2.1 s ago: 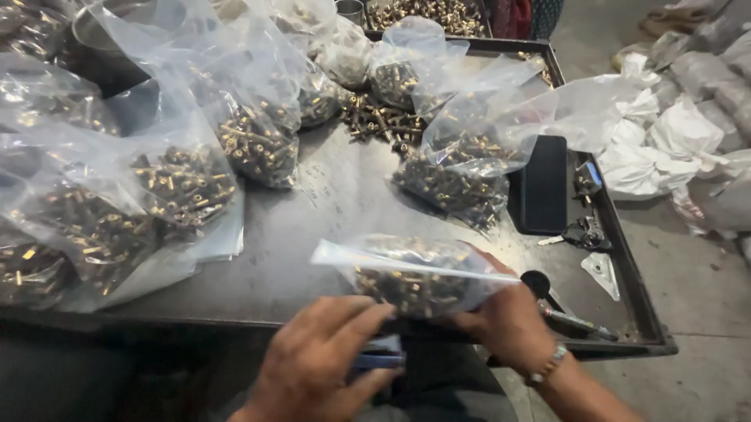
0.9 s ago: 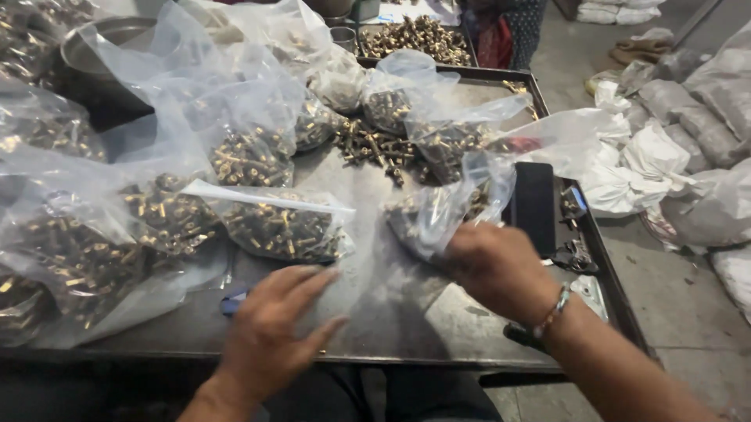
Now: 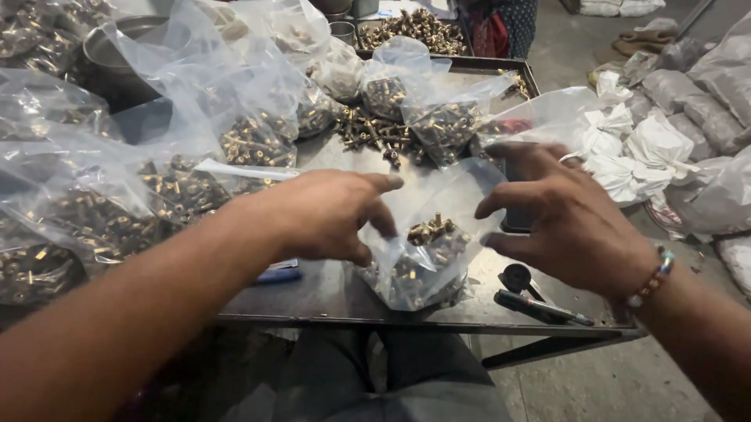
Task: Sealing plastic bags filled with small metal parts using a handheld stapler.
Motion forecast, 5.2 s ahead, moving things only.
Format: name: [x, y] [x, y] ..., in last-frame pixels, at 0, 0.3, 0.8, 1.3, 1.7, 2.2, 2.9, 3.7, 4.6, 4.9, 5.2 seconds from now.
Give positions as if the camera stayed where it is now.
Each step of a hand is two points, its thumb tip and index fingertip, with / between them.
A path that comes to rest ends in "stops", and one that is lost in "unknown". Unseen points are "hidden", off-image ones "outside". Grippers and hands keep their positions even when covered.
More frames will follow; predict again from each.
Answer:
clear bag of brass parts: [425, 252] [413, 252] [399, 241] [413, 237] [403, 254] [407, 266] [410, 266] [410, 269] [403, 278] stops
left hand: [367, 264]/[385, 242] [365, 240]/[356, 223] [325, 254]/[306, 251] [326, 222]/[303, 223] [330, 230]/[316, 215] [326, 245]/[308, 236] [335, 229]/[344, 221] [347, 265]/[353, 213] [352, 262]/[355, 256] [345, 252]/[344, 254] [339, 240]/[346, 232]
right hand: [481, 239]/[485, 217] [494, 240]/[495, 221] [521, 262]/[524, 274] [544, 230]/[543, 221] [519, 232]/[529, 215] [516, 261]/[517, 234] [492, 247]/[471, 242] [481, 268]/[473, 226] [456, 273]/[461, 253] [457, 253]/[458, 253] [446, 244]/[447, 242]

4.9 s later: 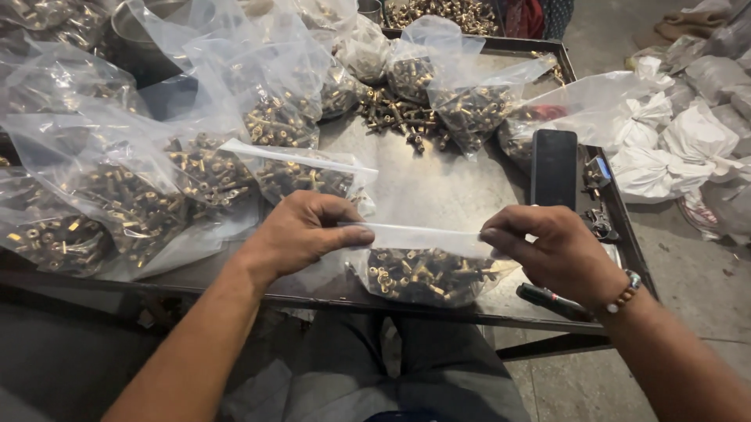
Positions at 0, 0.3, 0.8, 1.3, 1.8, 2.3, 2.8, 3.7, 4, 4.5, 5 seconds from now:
blue handheld stapler: [283, 253] [283, 253] [283, 253] [283, 253] [283, 253] [279, 255] [283, 248] [358, 274] [392, 286] [422, 286] [452, 285]
clear bag of brass parts: [425, 266] [423, 265] [430, 271] [435, 278] [401, 276] [394, 273] [392, 277] [410, 274] [424, 276] [441, 280] [454, 279]
left hand: [367, 237]/[365, 239] [362, 224]/[369, 217] [384, 243]/[378, 227] [384, 273]/[380, 280] [380, 273]/[376, 273] [298, 270]/[286, 224] [317, 255]/[304, 222] [357, 284]/[351, 269] [392, 299]/[389, 264] [423, 290]/[417, 272] [438, 301]/[431, 273]
right hand: [483, 242]/[483, 242] [471, 233]/[471, 231] [468, 243]/[470, 243] [471, 258]/[469, 261] [414, 281]/[412, 273] [412, 272]/[416, 262] [405, 275]/[409, 263] [436, 281]/[435, 264] [454, 280]/[452, 266] [454, 281]/[457, 270] [501, 282]/[494, 268]

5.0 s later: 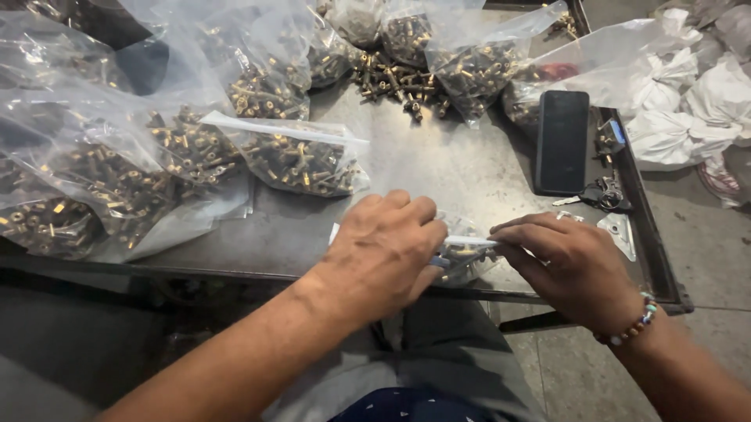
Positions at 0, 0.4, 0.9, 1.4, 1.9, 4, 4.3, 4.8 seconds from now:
blue handheld stapler: [437, 260] [462, 260] [493, 259] [478, 252] [324, 308] [337, 247] stops
clear bag of brass parts: [452, 252] [464, 256] [402, 238] [382, 227] [287, 222] hidden [253, 220] [253, 220]
clear bag of brass parts: [190, 148] [190, 148] [190, 148] [190, 148] [190, 148] hidden [462, 190] [495, 209]
left hand: [434, 275]/[427, 246] [465, 269]/[456, 249] [495, 275]/[483, 246] [484, 277]/[490, 230] [352, 324]/[333, 262] unknown
right hand: [503, 254]/[496, 240] [502, 256]/[499, 244] [524, 254]/[520, 243] [487, 292]/[488, 230] [364, 259]/[364, 215] [456, 249]/[453, 229] [558, 251]/[540, 237] [555, 230]/[559, 198]

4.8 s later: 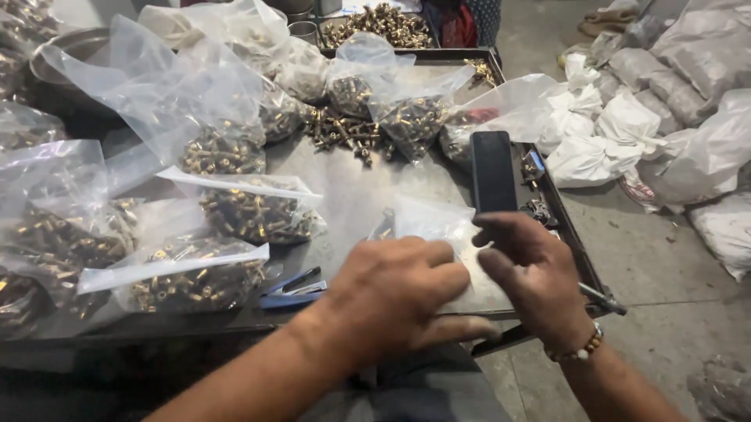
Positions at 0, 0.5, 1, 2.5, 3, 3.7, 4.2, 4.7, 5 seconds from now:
clear bag of brass parts: [425, 240] [406, 251] [394, 257] [396, 246] [393, 243] [411, 230] [408, 247] [402, 246] [405, 252]
left hand: [486, 326]/[440, 294] [379, 285]/[393, 280] [366, 263]/[366, 270] [328, 226]/[312, 214] [324, 214]/[304, 205] [344, 197]/[314, 191] [329, 213]/[304, 204] [333, 222]/[325, 165] [335, 231]/[336, 227]
right hand: [480, 252]/[480, 224] [426, 256]/[441, 225] [384, 275]/[408, 241] [474, 233]/[448, 214] [486, 213]/[480, 201] [546, 214]/[541, 204] [519, 213]/[520, 210] [503, 236]/[500, 196] [500, 229]/[492, 227]

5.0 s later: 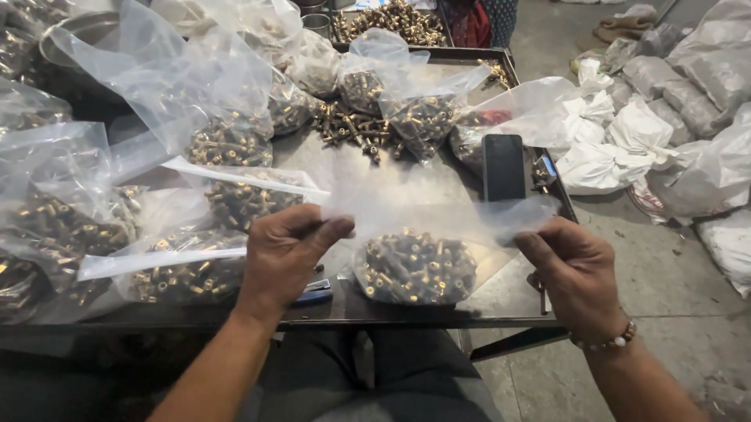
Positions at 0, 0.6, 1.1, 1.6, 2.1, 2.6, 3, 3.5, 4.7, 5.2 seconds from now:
clear bag of brass parts: [419, 258] [416, 228] [422, 262] [418, 270] [417, 278] [414, 279] [417, 279] [425, 285] [398, 288] [394, 287]
left hand: [351, 233]/[352, 229] [362, 172]/[378, 178] [346, 199]/[349, 193] [364, 248]/[369, 201] [357, 251]/[349, 236] [364, 255]/[370, 242] [352, 231]/[360, 220] [394, 279]/[391, 256] [313, 304]/[314, 271] [321, 311]/[313, 274]
right hand: [520, 241]/[512, 238] [513, 193]/[494, 206] [530, 234]/[513, 240] [508, 256]/[499, 213] [516, 249]/[516, 241] [469, 252]/[466, 239] [468, 234]/[468, 238] [467, 252]/[466, 253] [412, 278]/[419, 268] [386, 276]/[397, 264]

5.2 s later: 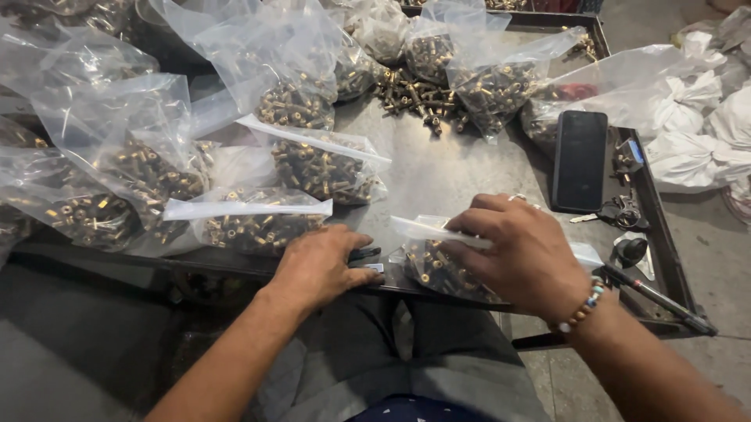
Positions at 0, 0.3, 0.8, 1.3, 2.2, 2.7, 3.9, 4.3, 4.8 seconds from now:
blue handheld stapler: [364, 260] [365, 260] [372, 244] [421, 249] [457, 253] [478, 255] [562, 264] [365, 247] [357, 239]
clear bag of brass parts: [452, 260] [445, 262] [447, 264] [457, 265] [482, 266] [497, 267] [488, 250] [474, 258] [455, 152]
left hand: [372, 276]/[366, 241] [371, 276]/[362, 242] [393, 257]/[375, 225] [410, 260]/[412, 231] [446, 255]/[445, 244] [462, 265]/[465, 244] [543, 285]/[547, 248] [390, 254]/[363, 220] [381, 254]/[361, 221]
right hand: [445, 248]/[456, 238] [433, 241]/[444, 240] [454, 251]/[461, 244] [458, 254]/[468, 250] [513, 266]/[509, 252] [551, 269]/[552, 257] [564, 284]/[568, 238] [477, 294]/[495, 220] [443, 181]/[459, 171]

